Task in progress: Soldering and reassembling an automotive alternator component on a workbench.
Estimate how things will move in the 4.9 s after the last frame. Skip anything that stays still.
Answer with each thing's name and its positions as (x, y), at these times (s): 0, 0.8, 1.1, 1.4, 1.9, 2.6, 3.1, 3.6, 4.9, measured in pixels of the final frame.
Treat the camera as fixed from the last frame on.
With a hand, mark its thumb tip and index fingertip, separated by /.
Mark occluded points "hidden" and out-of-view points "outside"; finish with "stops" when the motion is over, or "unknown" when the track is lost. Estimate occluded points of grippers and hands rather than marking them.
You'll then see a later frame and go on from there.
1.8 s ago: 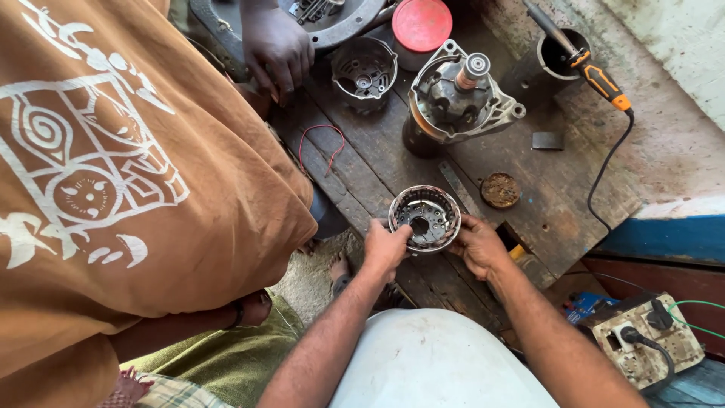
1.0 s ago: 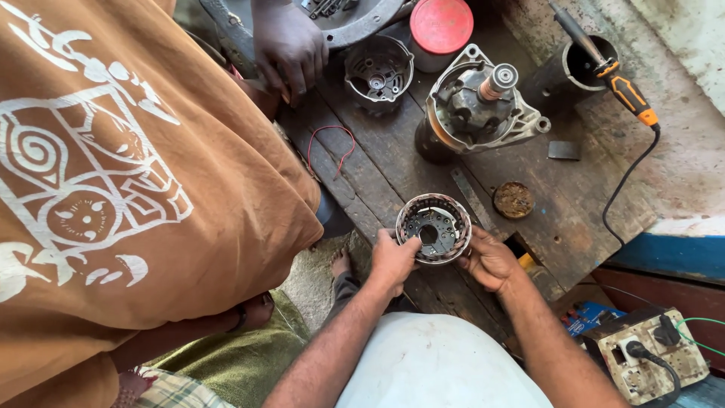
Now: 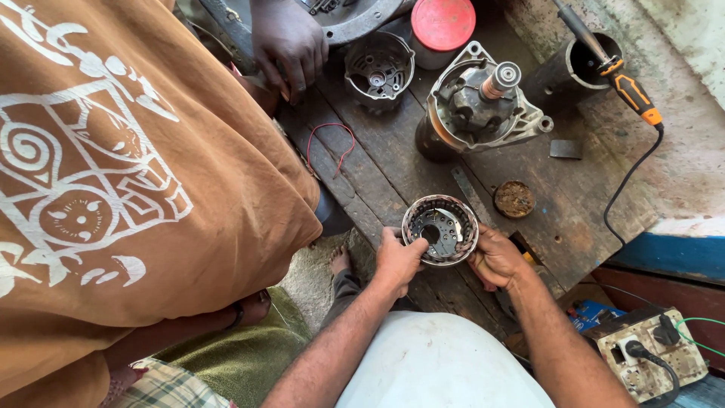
red-handled pliers: (492, 288) (492, 288) (492, 288) (492, 288) (492, 288) (492, 288) (487, 248) (598, 256) (471, 211)
right hand: (468, 233)/(458, 226) (481, 212)/(466, 217) (481, 216)/(467, 219) (482, 218)/(470, 222) (483, 223)/(473, 225) (477, 224)/(467, 227) (458, 263)/(481, 230) (625, 231)/(615, 228) (474, 200)/(461, 198)

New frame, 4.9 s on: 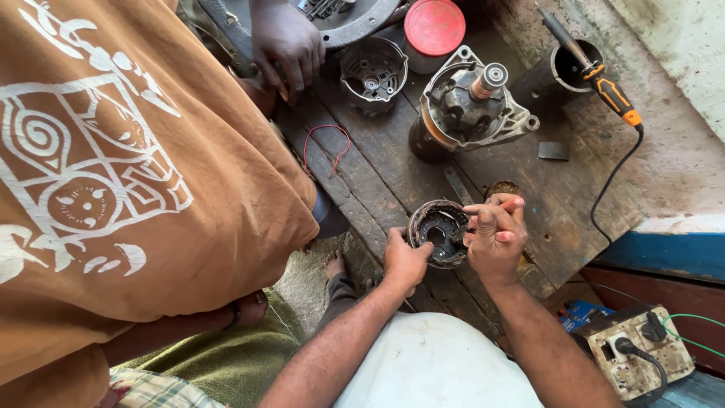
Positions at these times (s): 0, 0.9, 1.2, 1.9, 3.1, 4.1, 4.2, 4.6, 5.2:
red-handled pliers: (481, 224) (482, 228) (484, 227) (502, 253) (502, 280) stops
orange and grey soldering iron: (595, 75) (595, 75) (595, 75) (595, 75) (618, 236) (536, 220) (535, 219) (531, 217) (523, 217)
left hand: (430, 245)/(409, 231) (430, 244)/(408, 231) (431, 244)/(410, 232) (428, 239)/(412, 226) (430, 239)/(413, 226) (426, 237)/(414, 228) (427, 237)/(413, 228) (394, 224)/(411, 236) (420, 230)/(429, 241)
right hand: (481, 212)/(467, 211) (496, 214)/(497, 183) (492, 202)/(487, 183) (485, 249)/(496, 240) (666, 251)/(646, 241) (562, 224)/(558, 208) (561, 222)/(557, 207) (555, 221)/(554, 205) (540, 221)/(538, 205)

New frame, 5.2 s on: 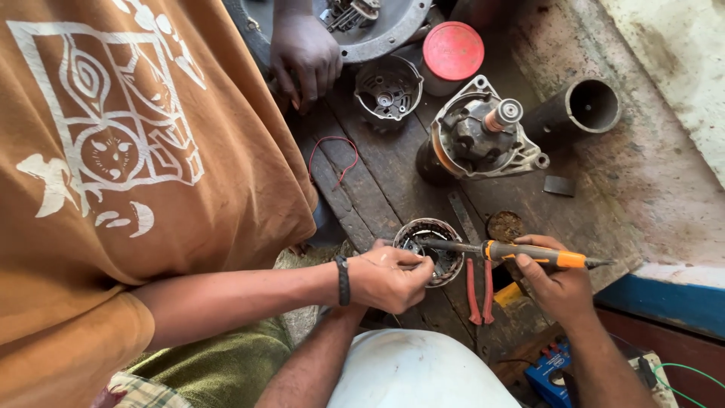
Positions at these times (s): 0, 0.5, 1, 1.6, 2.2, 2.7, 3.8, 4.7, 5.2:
round alternator stator with rectifier: (431, 250) (434, 250) (435, 254) (446, 257) (447, 259) (444, 255) (433, 248) (432, 248) (456, 246)
orange and grey soldering iron: (504, 252) (500, 250) (495, 251) (498, 257) (513, 263) (524, 263) (533, 266) (545, 269) (543, 267)
left hand: (403, 255)/(411, 266) (399, 252)/(414, 255) (394, 256)/(408, 260) (393, 257)/(406, 261) (393, 257)/(395, 243) (410, 265)/(396, 242) (397, 239)/(393, 220) (391, 251)/(393, 237) (383, 239)/(403, 226)
right hand: (519, 258)/(519, 241) (519, 258)/(518, 243) (516, 260)/(513, 245) (522, 266)/(518, 251) (542, 275)/(539, 257) (555, 277)/(555, 259) (562, 280)/(559, 263) (577, 284)/(574, 267) (575, 278)/(572, 263)

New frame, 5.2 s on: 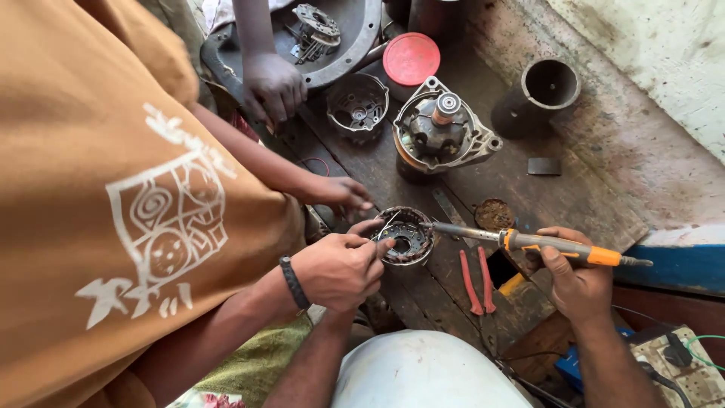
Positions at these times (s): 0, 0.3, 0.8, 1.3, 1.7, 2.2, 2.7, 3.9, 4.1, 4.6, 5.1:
orange and grey soldering iron: (521, 241) (516, 236) (514, 233) (498, 232) (521, 238) (502, 251) (481, 244) (473, 243) stops
thin silver solder wire: (379, 231) (379, 231) (362, 224) (344, 216) (341, 246) (358, 260) (361, 253) stops
left hand: (361, 241)/(379, 226) (362, 240)/(377, 248) (364, 239)/(372, 248) (380, 221)/(372, 219) (382, 236)/(374, 236) (391, 244)/(385, 242) stops
right hand: (546, 247)/(544, 233) (542, 243)/(539, 228) (541, 239)/(535, 225) (523, 237)/(519, 223) (546, 246)/(542, 231) (525, 257)/(523, 242) (494, 249)/(496, 233) (484, 249)/(487, 233) stops

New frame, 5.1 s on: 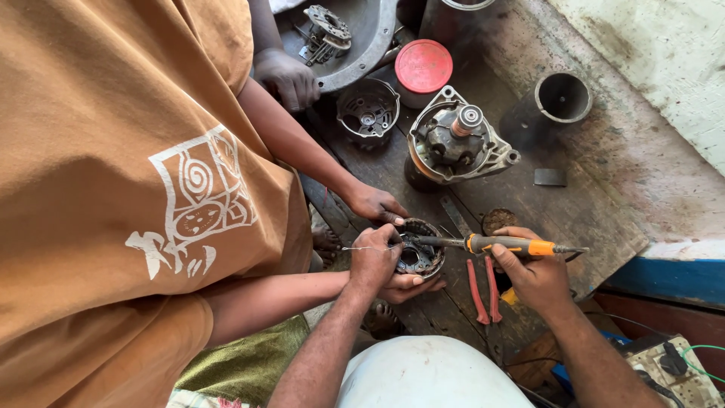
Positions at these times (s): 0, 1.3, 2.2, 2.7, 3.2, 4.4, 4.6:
thin silver solder wire: (373, 247) (376, 249) (376, 246) (374, 245) (375, 248) (362, 228) (360, 226)
left hand: (401, 246)/(395, 241) (402, 245)/(398, 239) (403, 244)/(398, 239) (403, 244)/(397, 238) (402, 245)/(397, 236) (394, 235)/(389, 229) (391, 234)/(388, 221)

